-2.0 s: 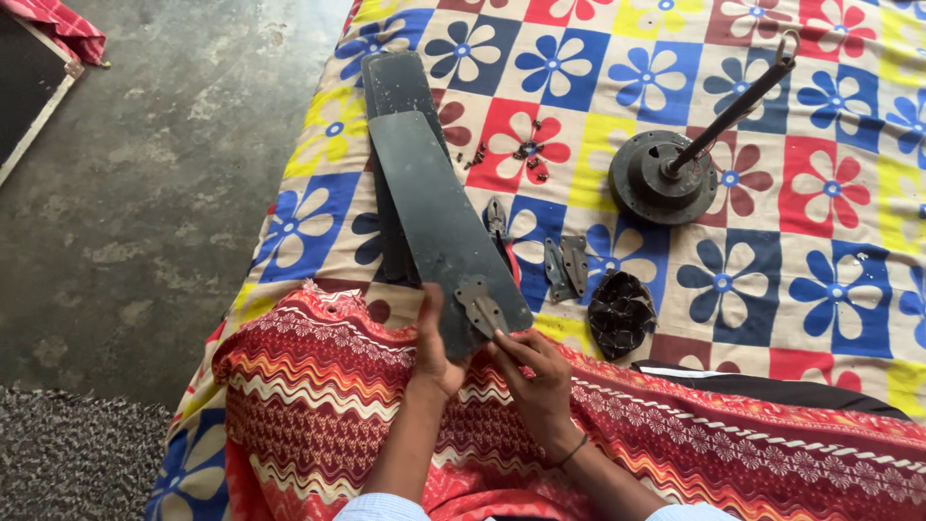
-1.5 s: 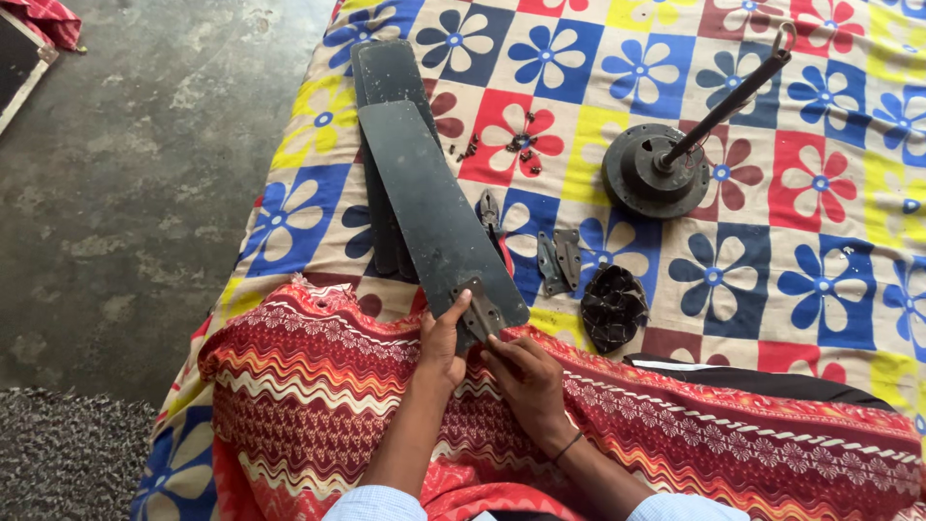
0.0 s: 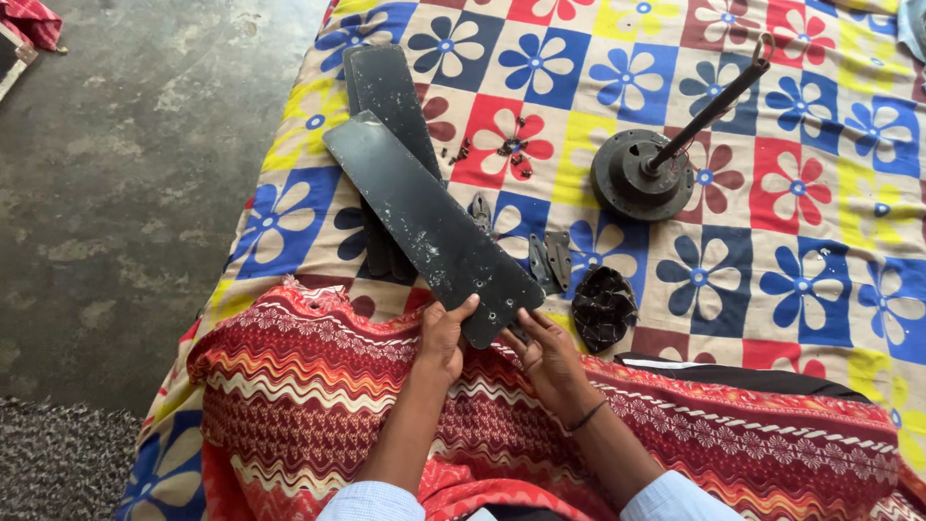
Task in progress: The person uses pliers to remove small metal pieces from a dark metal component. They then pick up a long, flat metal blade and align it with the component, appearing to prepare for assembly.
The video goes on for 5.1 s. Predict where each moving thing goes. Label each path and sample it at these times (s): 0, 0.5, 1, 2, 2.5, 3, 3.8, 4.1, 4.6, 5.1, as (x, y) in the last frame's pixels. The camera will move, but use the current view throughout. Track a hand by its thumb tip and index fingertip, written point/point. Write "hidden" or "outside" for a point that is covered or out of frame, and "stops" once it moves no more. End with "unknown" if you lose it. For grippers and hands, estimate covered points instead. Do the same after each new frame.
dark metal fan blade: (431, 227) (425, 219) (428, 220) (427, 223) (427, 223) (520, 231) (508, 253) (508, 253) (508, 253) (443, 232)
dark metal fan blade: (398, 113) (398, 113) (398, 113) (398, 113) (398, 113) (398, 113) (398, 113) (403, 163) (398, 157) (223, 110)
dark metal blade bracket: (518, 336) (561, 273) (480, 302) (524, 286) (498, 302) (561, 271) (544, 271) (539, 267) (534, 271) (478, 242)
left hand: (476, 296)/(475, 286) (463, 288)/(464, 283) (471, 291)/(469, 283) (453, 281)/(463, 280) (456, 280)/(459, 301) (507, 306)/(513, 323) (444, 266)/(390, 250) (445, 265)/(393, 243) (427, 247)/(405, 240) (347, 230)/(342, 221)
right hand: (524, 316)/(516, 307) (568, 310)/(572, 289) (502, 344)/(490, 316) (537, 314)/(522, 327) (528, 326)/(514, 344) (578, 307)/(559, 310) (556, 304)/(540, 310) (552, 300)/(537, 306) (548, 302)/(533, 308) (500, 269)/(491, 283)

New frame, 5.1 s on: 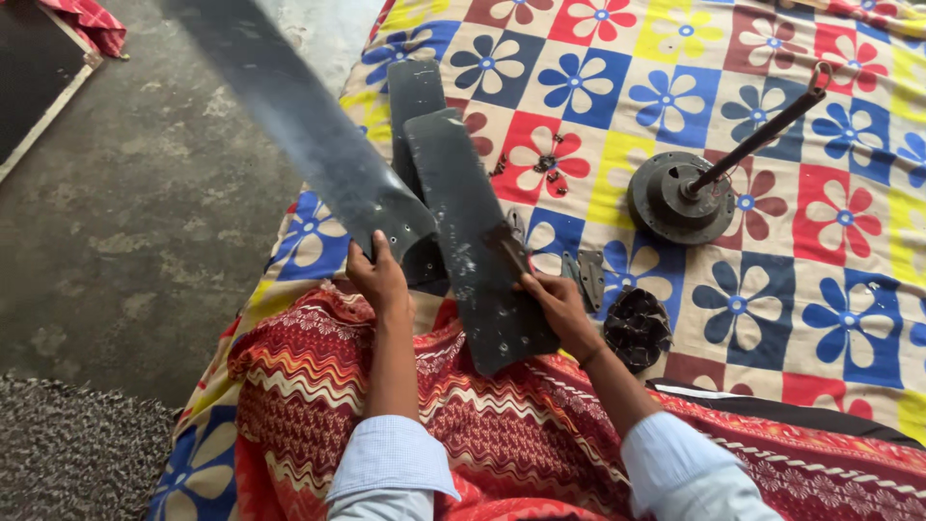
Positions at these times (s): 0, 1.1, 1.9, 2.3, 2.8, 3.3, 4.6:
dark metal fan blade: (297, 116) (464, 217) (455, 212) (460, 204) (444, 190) (450, 211) (439, 220)
dark metal blade bracket: (508, 250) (514, 308) (511, 309) (514, 316) (495, 306) (492, 295) (486, 350)
small dark screw: hidden hidden hidden hidden hidden (568, 191) (520, 312)
left hand: (381, 232)/(375, 223) (494, 292)/(494, 290) (500, 296)/(489, 283) (503, 300)/(496, 288) (484, 296)/(477, 286) (478, 300)/(474, 292) (515, 313)/(520, 303)
right hand: (529, 279)/(518, 292) (525, 331)/(513, 349) (527, 331)/(515, 349) (548, 317)/(529, 340) (573, 261)/(562, 270) (566, 196)/(571, 188) (527, 313)/(522, 307)

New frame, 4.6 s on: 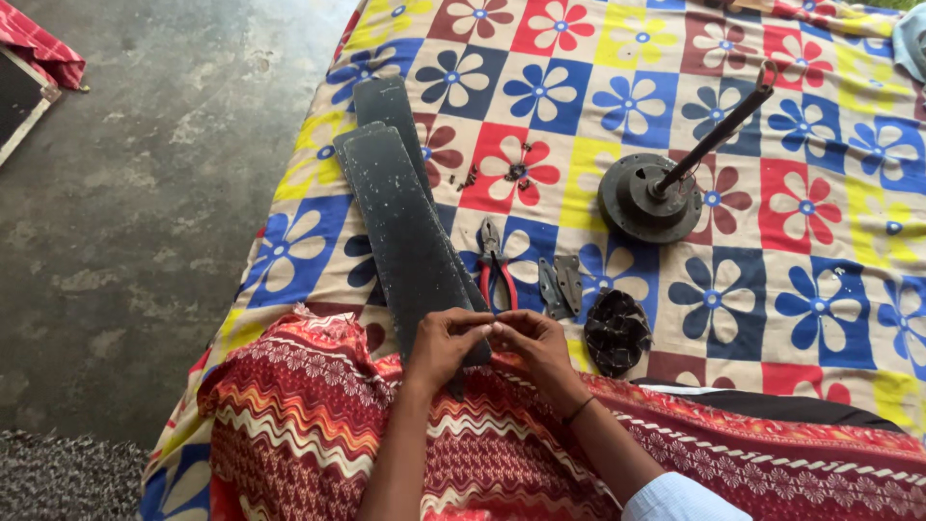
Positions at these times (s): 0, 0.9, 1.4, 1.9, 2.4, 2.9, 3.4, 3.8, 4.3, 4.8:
dark metal fan blade: (409, 239) (409, 239) (409, 239) (409, 239) (409, 239) (409, 239) (409, 239) (408, 244) (415, 243) (436, 225)
dark metal blade bracket: (454, 379) (454, 379) (454, 379) (454, 379) (454, 379) (454, 379) (454, 379) (445, 363) (457, 353) (479, 335)
small dark screw: (492, 324) (491, 310) (491, 307) (435, 293) (423, 298) (451, 317) hidden hidden hidden hidden
left hand: (486, 326)/(490, 315) (484, 312)/(486, 304) (485, 310)/(487, 304) (432, 292)/(431, 287) (422, 300)/(420, 295) (450, 322)/(447, 318) (429, 316)/(410, 311) (438, 330)/(395, 316) (441, 319)/(433, 312) (462, 301)/(448, 286)
right hand: (499, 325)/(494, 319) (497, 310)/(487, 315) (501, 313)/(491, 305) (522, 300)/(519, 293) (489, 334)/(486, 326) (465, 336)/(455, 314) (465, 323)/(462, 314) (464, 324)/(459, 317) (470, 325)/(469, 318) (486, 319)/(484, 309)

